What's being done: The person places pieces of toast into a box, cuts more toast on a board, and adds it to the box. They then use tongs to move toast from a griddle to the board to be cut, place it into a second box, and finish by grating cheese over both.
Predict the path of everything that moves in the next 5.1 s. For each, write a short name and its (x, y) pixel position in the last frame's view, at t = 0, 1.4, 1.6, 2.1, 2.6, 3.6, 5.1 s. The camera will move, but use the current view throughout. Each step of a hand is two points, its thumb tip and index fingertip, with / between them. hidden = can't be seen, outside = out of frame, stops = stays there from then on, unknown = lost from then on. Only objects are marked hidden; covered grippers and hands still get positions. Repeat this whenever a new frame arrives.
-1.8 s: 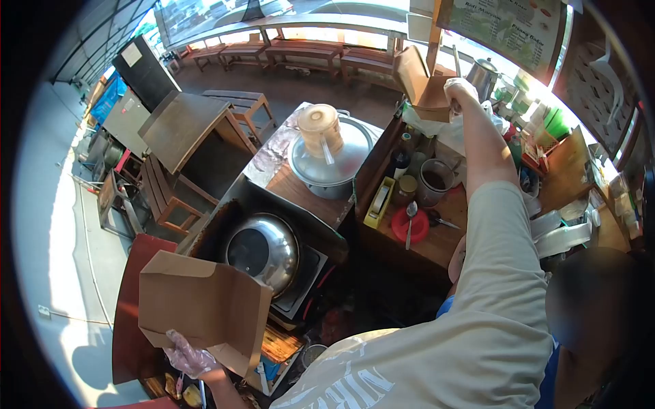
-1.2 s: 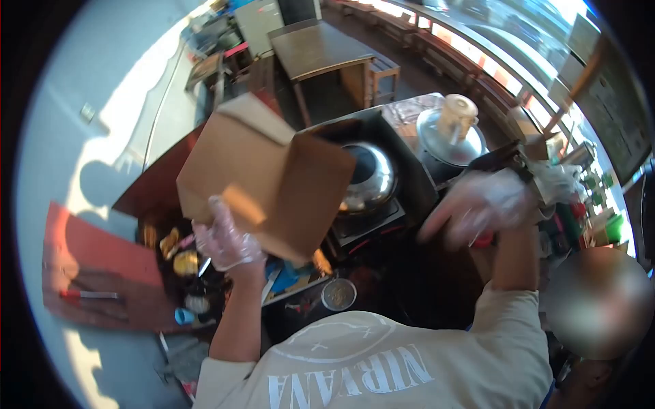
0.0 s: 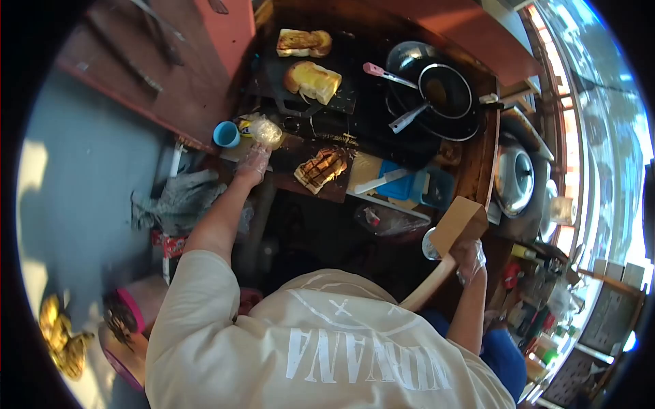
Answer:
brown cardboard takeaway box: (452, 235) (328, 207) (332, 204) (322, 197) (322, 197) (322, 197) (369, 202)
grid-cut browned toast: (321, 170) (291, 181) (293, 175) (294, 180) (286, 183) (312, 175) (363, 181)
dark wooden cutting board: (305, 170) (278, 185) (281, 183) (278, 185) (276, 186) (232, 211) (310, 167)
left hand: (263, 161)/(268, 148) (230, 210)/(232, 190) (235, 202)/(237, 183) (236, 196)/(240, 179) (236, 196)/(239, 180) (188, 246)/(181, 224) (204, 72)/(196, 76)
right hand: (451, 255)/(452, 245) (351, 179)/(350, 178) (347, 179)/(349, 178) (302, 168)/(301, 131) (298, 203)/(265, 188) (310, 191)/(301, 161) (396, 211)/(397, 208)

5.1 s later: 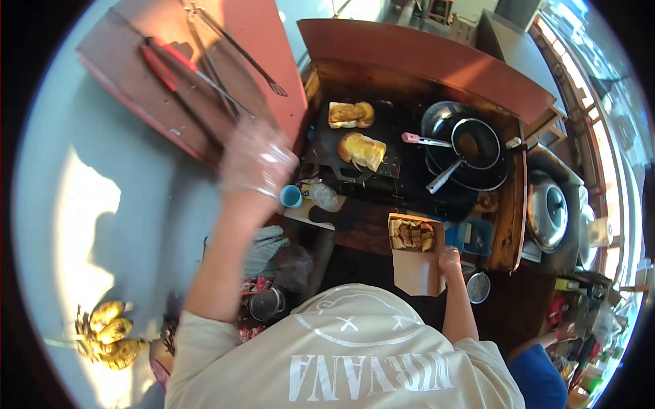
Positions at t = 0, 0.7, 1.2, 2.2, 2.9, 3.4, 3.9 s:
brown cardboard takeaway box: (417, 254) (428, 261) (428, 274) (441, 273) (442, 282) (437, 288) (436, 281)
grid-cut browned toast: (412, 235) (421, 244) (426, 255) (436, 254) (439, 263) (437, 270) (437, 262)
golden-brown toast sandwich: (351, 115) (351, 115) (351, 115) (382, 225) stops
yellow buttered toast sandwich: (361, 150) (361, 150) (361, 150) (361, 150) (361, 150) (361, 150) (366, 132)
red-handled metal tongs: (189, 87) (246, 136) (314, 148) (361, 250) (327, 192) (324, 162) (354, 169)
left hand: (285, 158)/(278, 159) (198, 137)/(203, 128) (302, 163)/(305, 169) (350, 273)/(350, 272) (323, 214)/(324, 225) (318, 185)/(316, 202) (355, 183)/(357, 195)
right hand: (442, 260)/(442, 258) (453, 264)/(453, 260) (453, 289)/(452, 284) (468, 284)/(465, 275) (469, 294)/(466, 288) (461, 303)/(459, 297) (461, 296)/(460, 290)

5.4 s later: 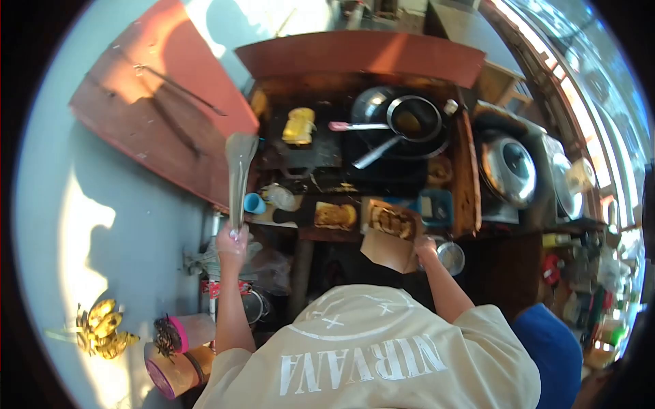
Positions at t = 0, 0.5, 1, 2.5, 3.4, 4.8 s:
brown cardboard takeaway box: (392, 235) (392, 224) (393, 223) (386, 219) stops
red-handled metal tongs: (238, 184) (193, 114) (167, 135) (190, 168) stops
kitchen knife: hidden hidden hidden (300, 243) (299, 232) (299, 224)
left hand: (243, 227)/(240, 221) (130, 97)/(139, 82) (140, 125)/(152, 107) (299, 273)/(298, 263) (306, 247)/(303, 238) (305, 241)/(303, 226)
right hand: (421, 256)/(419, 250) (415, 227)/(414, 228) (415, 230)/(415, 229) (416, 239)/(417, 232) (348, 225)/(350, 221) (348, 227)/(351, 224)

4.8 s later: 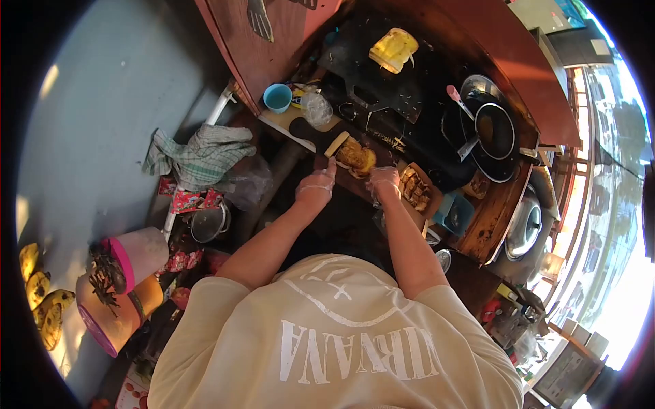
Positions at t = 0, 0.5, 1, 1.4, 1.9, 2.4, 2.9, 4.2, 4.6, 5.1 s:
kitchen knife: (335, 161) (337, 153) (347, 157) (347, 156) (360, 161) (361, 161) (361, 179) (355, 184) (338, 192) (338, 197)
left hand: (326, 181)/(330, 160) (325, 176)/(331, 155) (334, 185)/(342, 162) (332, 183)/(341, 161) (342, 191)/(353, 167) (345, 189)/(355, 166) (346, 205)/(354, 185) (339, 213)/(349, 189) (323, 219)/(335, 194) (320, 227)/(332, 203)
right hand: (373, 184)/(376, 181) (371, 185)/(376, 179) (372, 182)/(375, 175) (375, 175)/(375, 175) (372, 177)/(375, 175) (374, 182)/(376, 177) (523, 306)/(515, 308) (476, 256)/(476, 257) stops

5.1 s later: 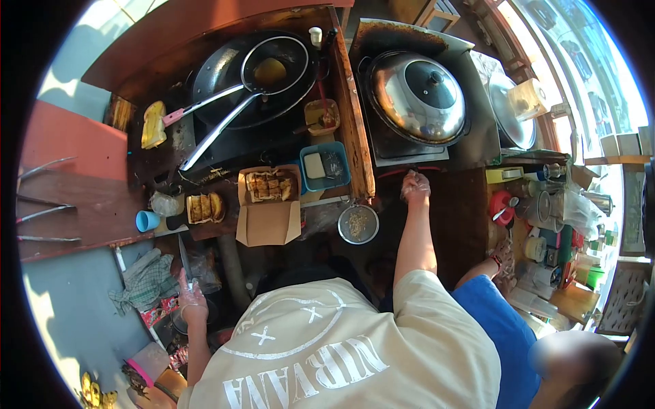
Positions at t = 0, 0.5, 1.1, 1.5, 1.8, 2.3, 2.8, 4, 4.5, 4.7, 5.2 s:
kitchen knife: (185, 260) (189, 266) (189, 282) (184, 294) (178, 289) (164, 279) (166, 244) (195, 210) (200, 207) (200, 210) (203, 213)
domed steel wok lid: (418, 97) (418, 97) (418, 97) (424, 83) (372, 16) (222, 73) (190, 100) (195, 120) stops
left hand: (193, 286)/(181, 268) (199, 291)/(186, 273) (201, 302)/(187, 287) (199, 312)/(184, 301) (190, 307)/(176, 295) (176, 299)/(163, 286) (174, 270)/(164, 250) (184, 225)/(189, 211) (189, 225)/(196, 208) (186, 230)/(194, 215) (191, 231)/(198, 217)
right hand: (416, 170)/(415, 173) (413, 172)/(411, 175) (445, 83)/(454, 84) (441, 57)/(457, 57) outside (209, 41)/(221, 34) (157, 97)/(170, 82) (197, 233)/(225, 201) (201, 229)/(225, 201) stops

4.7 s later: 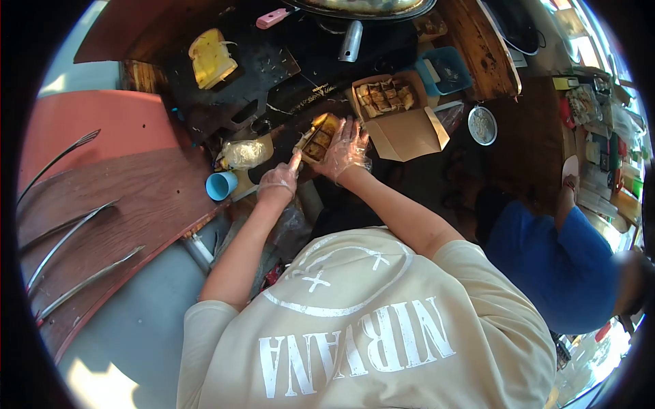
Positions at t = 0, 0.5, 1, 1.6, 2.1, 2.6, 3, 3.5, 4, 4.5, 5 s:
kitchen knife: (306, 141) (306, 146) (315, 142) (321, 146) (316, 152) (314, 153) (298, 180) (321, 148) (321, 148) (314, 156) hidden
left hand: (292, 172)/(299, 150) (293, 173)/(300, 153) (300, 174)/(305, 152) (308, 172)/(315, 149) (303, 181)/(310, 159) (302, 185)/(308, 161) (277, 218)/(286, 195) (303, 179)/(314, 155) (305, 173)/(317, 150) (294, 200)/(297, 178) unknown
right hand: (315, 164)/(343, 122) (314, 164)/(345, 120) (318, 167)/(347, 121) (319, 166)/(344, 122) (321, 165)/(343, 122) (321, 166)/(343, 123) (321, 167)/(345, 123) (340, 143)/(355, 120) (346, 132)/(355, 119) (351, 168)/(349, 144) (530, 192)/(510, 187)

